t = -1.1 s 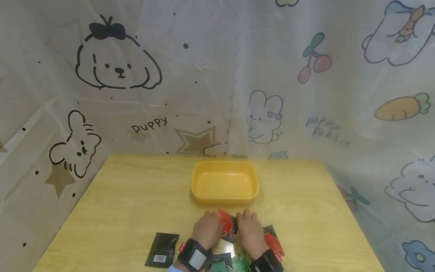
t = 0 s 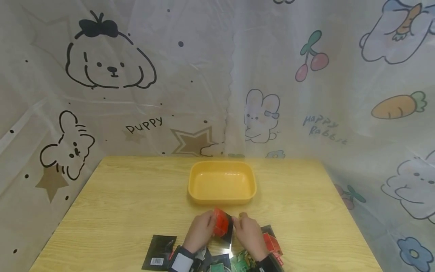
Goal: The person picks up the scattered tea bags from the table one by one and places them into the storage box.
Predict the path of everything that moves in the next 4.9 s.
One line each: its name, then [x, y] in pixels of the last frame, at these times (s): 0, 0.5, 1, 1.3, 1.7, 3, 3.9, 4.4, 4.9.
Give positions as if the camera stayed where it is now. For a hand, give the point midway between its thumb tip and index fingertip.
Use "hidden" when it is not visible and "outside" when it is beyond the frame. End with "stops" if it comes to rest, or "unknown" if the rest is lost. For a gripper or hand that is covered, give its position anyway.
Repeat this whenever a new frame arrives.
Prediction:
red and black tea bag: [222, 224] [226, 220] [226, 221] [224, 219] [222, 213] [213, 189] [210, 184] stops
left hand: [213, 215] [217, 210] [215, 215] [212, 207] [210, 201] [200, 181] [197, 178] [196, 176] [194, 178]
right hand: [231, 214] [231, 209] [229, 208] [227, 206] [225, 202] [216, 182] [213, 177] stops

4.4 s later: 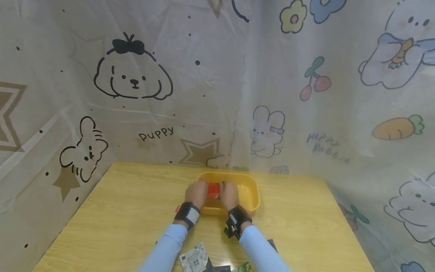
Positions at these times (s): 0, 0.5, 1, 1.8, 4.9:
red and black tea bag: [214, 190] [214, 191] [212, 198] stops
right hand: [216, 184] [215, 185] [215, 188] [215, 185] [200, 254]

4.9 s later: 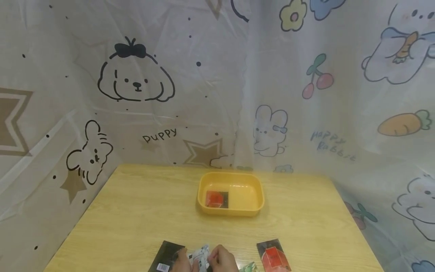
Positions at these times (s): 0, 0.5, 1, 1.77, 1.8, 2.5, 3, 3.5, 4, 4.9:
white patterned tea bag: [200, 258] [202, 256] [202, 256] [206, 254] [206, 254] [211, 246] [214, 232] [214, 225] [217, 213] [220, 204]
right hand: [205, 254] [207, 250] [201, 245] [206, 243] [206, 243] [210, 235] [213, 222] [216, 218] [218, 206] [220, 197]

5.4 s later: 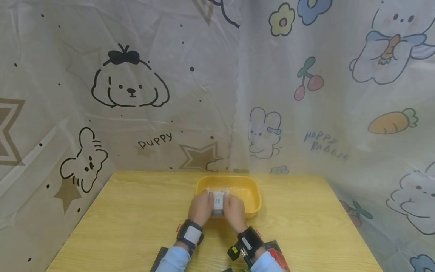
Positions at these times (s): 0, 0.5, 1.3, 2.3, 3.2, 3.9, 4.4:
white patterned tea bag: [218, 202] [220, 200] [226, 195] [228, 201] stops
left hand: [208, 193] [210, 190] [216, 186] [215, 186] [216, 192] [205, 214] [203, 229]
right hand: [218, 195] [221, 193] [227, 189] [231, 191] [230, 191] [227, 210] [228, 222]

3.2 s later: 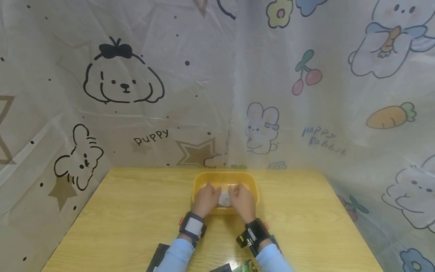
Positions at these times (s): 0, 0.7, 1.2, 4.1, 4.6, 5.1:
left hand: [213, 189] [203, 211] [200, 226] unknown
right hand: [227, 188] [225, 206] [225, 218] [224, 268] [220, 264] [216, 261]

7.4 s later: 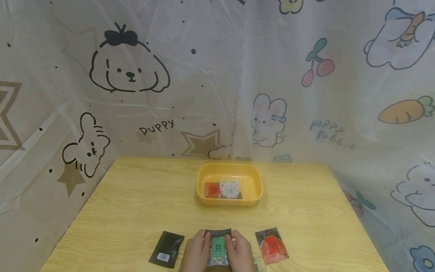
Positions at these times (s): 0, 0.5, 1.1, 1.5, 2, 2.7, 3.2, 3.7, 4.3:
dark tea bag with green label: [218, 247] [219, 243] [218, 240] [219, 237] [218, 234] [220, 229] [220, 227] [218, 223] [218, 219]
left hand: [206, 233] [207, 229] [207, 227] [207, 224] [207, 222] [209, 216] [209, 215] [208, 213] [206, 209]
right hand: [220, 234] [221, 231] [220, 227] [220, 225] [220, 222] [222, 218] [221, 216] [220, 213] [219, 208]

